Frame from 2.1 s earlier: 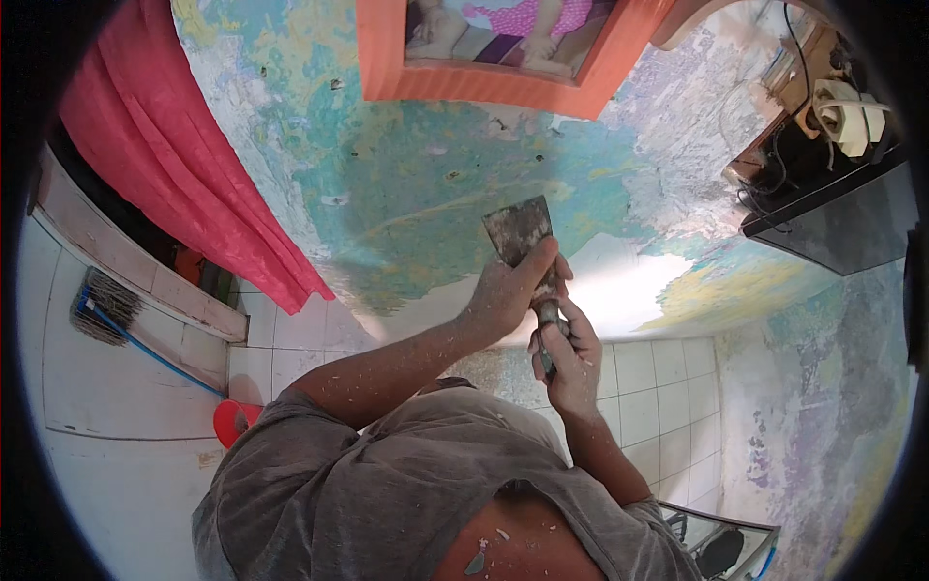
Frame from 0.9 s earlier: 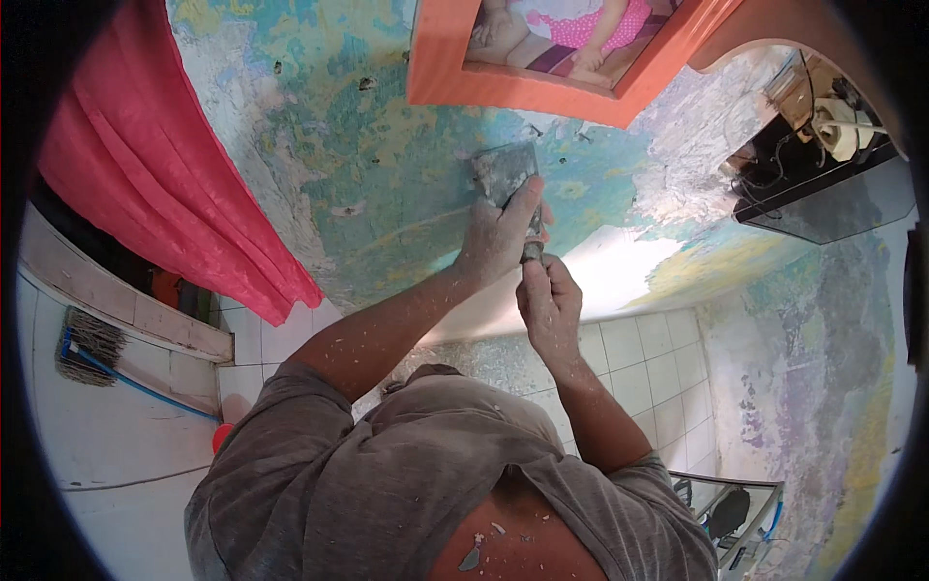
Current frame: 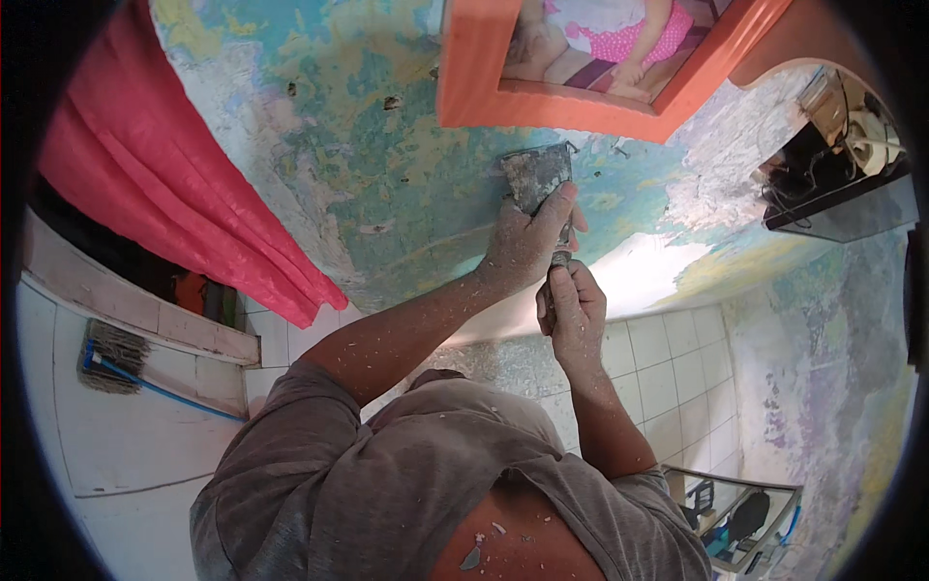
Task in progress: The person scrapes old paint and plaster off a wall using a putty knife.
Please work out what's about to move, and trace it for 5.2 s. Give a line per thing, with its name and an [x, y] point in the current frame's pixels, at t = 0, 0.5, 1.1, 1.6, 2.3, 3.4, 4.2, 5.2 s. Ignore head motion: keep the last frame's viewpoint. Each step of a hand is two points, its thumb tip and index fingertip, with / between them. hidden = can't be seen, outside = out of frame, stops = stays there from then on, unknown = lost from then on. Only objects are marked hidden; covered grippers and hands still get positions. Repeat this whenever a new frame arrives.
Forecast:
metal putty knife: [550, 225] [566, 231] [591, 211] [617, 233] [647, 274] [638, 228] [652, 223] [632, 202]
left hand: [570, 187]/[572, 226] [582, 192]/[588, 230] [602, 175]/[614, 214] [622, 196]/[627, 222] [662, 236]/[655, 267] [645, 187]/[654, 208] [674, 189]/[680, 229] [656, 174]/[651, 210]
right hand: [559, 270]/[546, 283] [577, 275]/[566, 293] [613, 252]/[611, 274] [637, 271]/[630, 282] [654, 318]/[630, 297] [662, 287]/[626, 258] [656, 267]/[633, 248] [632, 241]/[608, 229]

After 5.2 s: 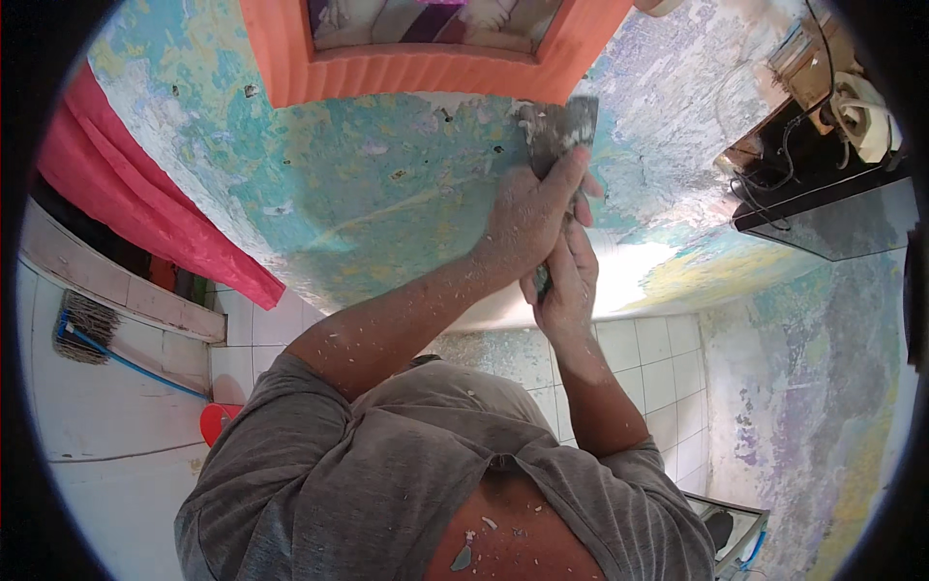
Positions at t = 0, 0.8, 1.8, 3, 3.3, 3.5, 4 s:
metal putty knife: [559, 186] [573, 190] [569, 190] [608, 192] [602, 242] [583, 253] [506, 223]
left hand: [582, 152]/[584, 197] [599, 157]/[600, 211] [604, 157]/[599, 205] [518, 180]/[529, 173] [517, 176]/[518, 128] [459, 206]/[465, 186] [454, 189]/[497, 167]
right hand: [558, 231]/[533, 218] [573, 248]/[549, 229] [570, 243]/[544, 225] [605, 233]/[586, 216] [598, 282]/[581, 255] [580, 298]/[569, 273] [540, 288]/[550, 229]

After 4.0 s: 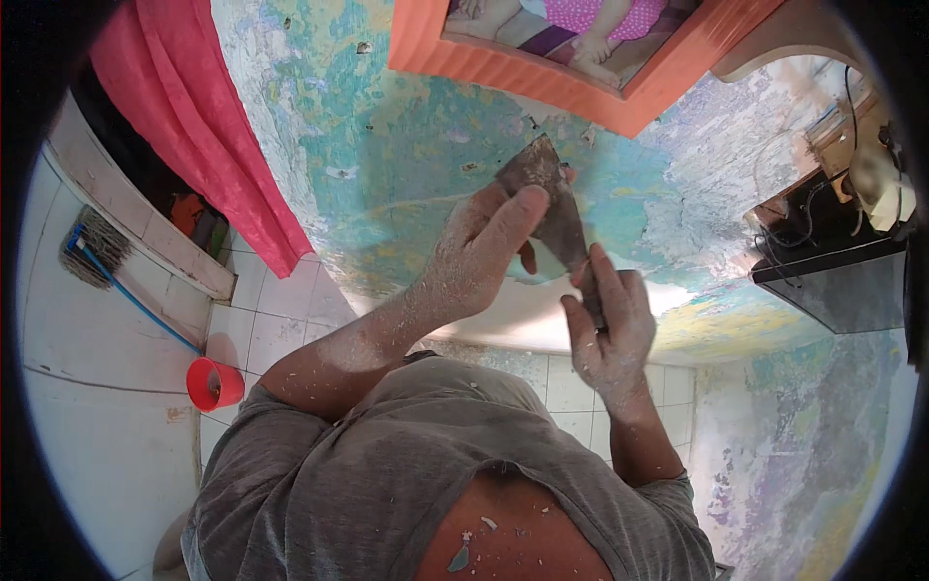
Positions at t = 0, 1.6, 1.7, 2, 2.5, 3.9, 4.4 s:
metal putty knife: [563, 229] [508, 195] [501, 203] [505, 198] [496, 196] [482, 180] [491, 177]
left hand: [534, 186]/[565, 179] [528, 165]/[519, 203] [525, 168]/[515, 205] [527, 163]/[517, 201] [520, 168]/[517, 193] [502, 154]/[502, 179] [514, 150]/[513, 180]
right hand: [577, 298]/[598, 245] [484, 268]/[515, 219] [483, 268]/[514, 220] [487, 259]/[520, 209] [481, 266]/[511, 207] [458, 257]/[490, 197] [467, 254]/[501, 194]

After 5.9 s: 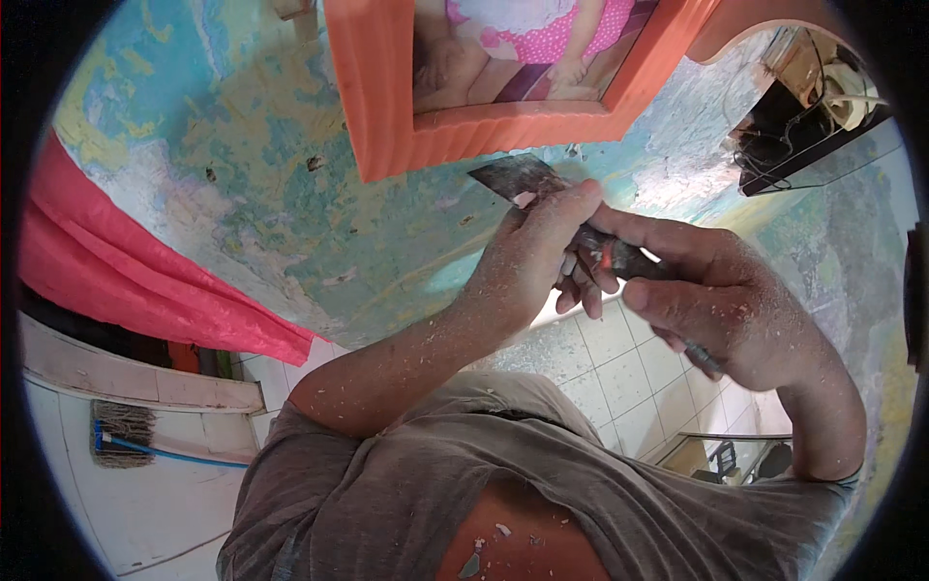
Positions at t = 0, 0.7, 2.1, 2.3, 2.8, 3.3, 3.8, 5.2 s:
metal putty knife: [584, 237] [554, 255] [570, 235] [564, 215] [558, 216] [545, 222] [594, 266] [547, 228]
left hand: [585, 196]/[610, 224] [569, 230]/[585, 246] [572, 195]/[582, 218] [571, 181]/[576, 204] [555, 176]/[570, 206] [540, 185]/[557, 212] [514, 194]/[543, 206] [538, 205]/[533, 222]
right hand: [629, 296]/[597, 228] [571, 334]/[589, 247] [554, 301]/[589, 239] [540, 281]/[559, 226] [535, 263]/[546, 214] [528, 265]/[528, 220] [587, 315]/[598, 258] [536, 270]/[542, 222]

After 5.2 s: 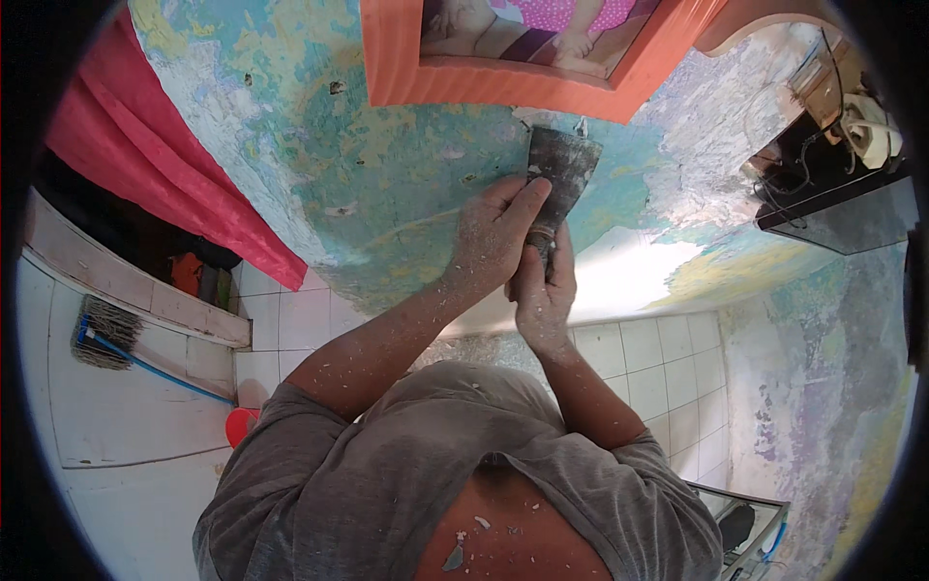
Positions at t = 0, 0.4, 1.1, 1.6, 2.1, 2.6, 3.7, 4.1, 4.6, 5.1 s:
metal putty knife: [549, 208] [536, 206] [539, 207] [543, 209] [551, 189] [549, 185] [577, 273] [585, 276] [599, 285] [592, 281]
left hand: [541, 181]/[536, 200] [539, 178]/[520, 201] [545, 178]/[524, 210] [548, 181]/[527, 206] [547, 165]/[531, 198] [540, 169]/[527, 192] [500, 168]/[501, 119] [551, 171]/[563, 129] [531, 171]/[550, 131] [552, 235]/[583, 191]
right hand: [530, 246]/[546, 203] [512, 243]/[533, 201] [519, 242]/[534, 202] [518, 246]/[530, 207] [526, 230]/[545, 186] [533, 229]/[543, 189] [556, 305]/[561, 289] [555, 310]/[560, 301] [567, 315]/[572, 305] [564, 313]/[567, 303]

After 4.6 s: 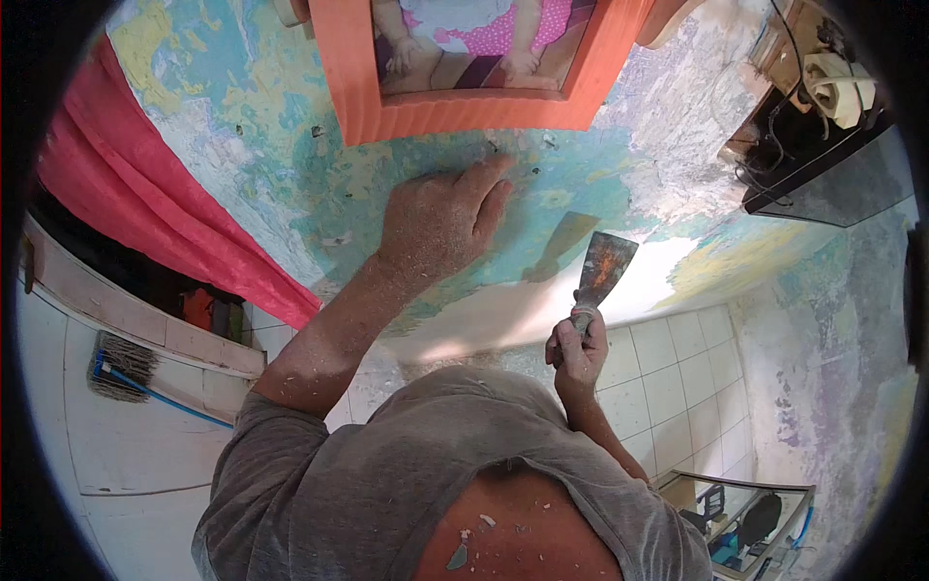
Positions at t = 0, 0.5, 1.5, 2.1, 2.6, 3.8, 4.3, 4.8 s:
metal putty knife: [592, 289] [586, 287] [601, 278] [531, 227] [491, 231] [510, 217] [523, 229] [535, 221]
left hand: [508, 187]/[521, 147] [537, 245]/[560, 200] [471, 209]/[466, 155] [483, 205]/[497, 165] [467, 203]/[484, 184] [482, 185]/[501, 141] [452, 194]/[457, 140] [424, 208]/[423, 138]
right hand: [564, 322]/[569, 312] [560, 320]/[564, 310] [583, 314]/[582, 308] [523, 249]/[511, 252] [487, 242]/[465, 254] [510, 233]/[479, 254] [526, 236]/[507, 253] [503, 237]/[496, 251]

